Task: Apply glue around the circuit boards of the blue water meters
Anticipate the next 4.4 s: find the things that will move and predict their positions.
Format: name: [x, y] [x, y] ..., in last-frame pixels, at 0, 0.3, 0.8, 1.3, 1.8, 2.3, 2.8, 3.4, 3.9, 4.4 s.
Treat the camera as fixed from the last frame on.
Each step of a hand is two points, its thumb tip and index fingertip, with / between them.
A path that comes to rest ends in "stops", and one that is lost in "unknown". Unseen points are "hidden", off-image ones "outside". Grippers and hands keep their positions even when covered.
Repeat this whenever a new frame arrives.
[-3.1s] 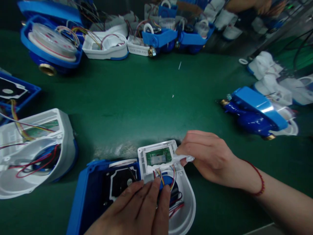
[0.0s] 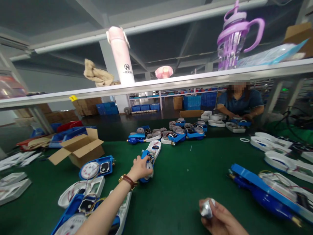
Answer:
white glue tube: [207, 209] [201, 179] [206, 218] [215, 225] [204, 228] [192, 232] outside outside [191, 234] [197, 232]
blue water meter with white cover: [148, 161] [163, 201] outside outside outside outside outside outside outside outside
left hand: [151, 166]/[147, 161] outside/[159, 212] outside/[140, 227] outside [170, 229]/[171, 234] [168, 232]/[179, 232] [164, 229]/[177, 234] outside/[177, 231] outside/[176, 233] outside
right hand: [209, 200]/[203, 201] [202, 174]/[200, 178] [202, 208]/[203, 215] [218, 221]/[220, 226] [206, 217]/[204, 229] [190, 230]/[186, 230] [186, 232]/outside [190, 231]/outside [189, 232]/outside [197, 229]/outside

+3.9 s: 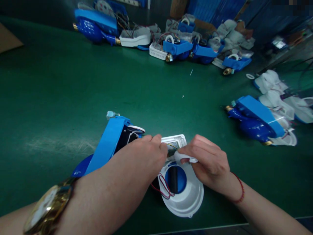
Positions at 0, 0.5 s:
white glue tube: [184, 157] [191, 155]
right hand: [183, 155]/[179, 159] [191, 152]/[188, 157]

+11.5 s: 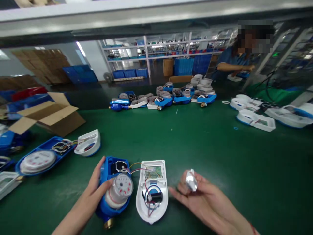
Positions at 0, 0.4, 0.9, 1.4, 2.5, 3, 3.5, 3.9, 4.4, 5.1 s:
white glue tube: [191, 181] [172, 174] [170, 174] [160, 172] [145, 176] [143, 181] [150, 183] [150, 180] [159, 172] [162, 171]
blue water meter with white cover: [132, 188] [135, 196] [135, 197] [138, 198] [136, 195] [136, 195] [137, 195] [139, 196] [148, 197] [150, 200]
left hand: [111, 172]/[103, 159] [118, 185]/[119, 167] [139, 176]/[137, 182] [141, 175]/[138, 183] [134, 182]/[143, 184] [142, 182]/[140, 187] [144, 189]/[147, 186] [140, 181]/[137, 186] [144, 184]/[150, 187] [145, 184]/[151, 182]
right hand: [190, 183]/[190, 184] [172, 172]/[174, 175] [169, 170]/[169, 173] [157, 168]/[158, 175] [147, 177]/[148, 187] [144, 184]/[144, 189] [152, 181]/[148, 183] [149, 183]/[148, 182] [161, 170]/[158, 174] [166, 167]/[160, 171]

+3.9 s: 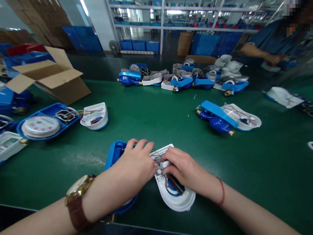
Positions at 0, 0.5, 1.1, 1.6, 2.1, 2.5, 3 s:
white glue tube: [165, 166] [175, 160] [179, 159] [180, 159] [181, 158] [185, 156] [185, 156]
blue water meter with white cover: [148, 178] [156, 171] [156, 169] [156, 169] [156, 171] [156, 167] [156, 167]
left hand: [154, 165]/[150, 169] [155, 167]/[161, 171] [157, 168]/[163, 167] [163, 165]/[167, 165] [164, 166]/[167, 162] [162, 164]/[169, 166] [157, 164]/[166, 166]
right hand: [163, 169]/[163, 168] [178, 157]/[173, 161] [183, 155]/[175, 158] [184, 156]/[177, 159] [184, 156]/[178, 159] [187, 156]/[181, 157] [187, 157]/[181, 156]

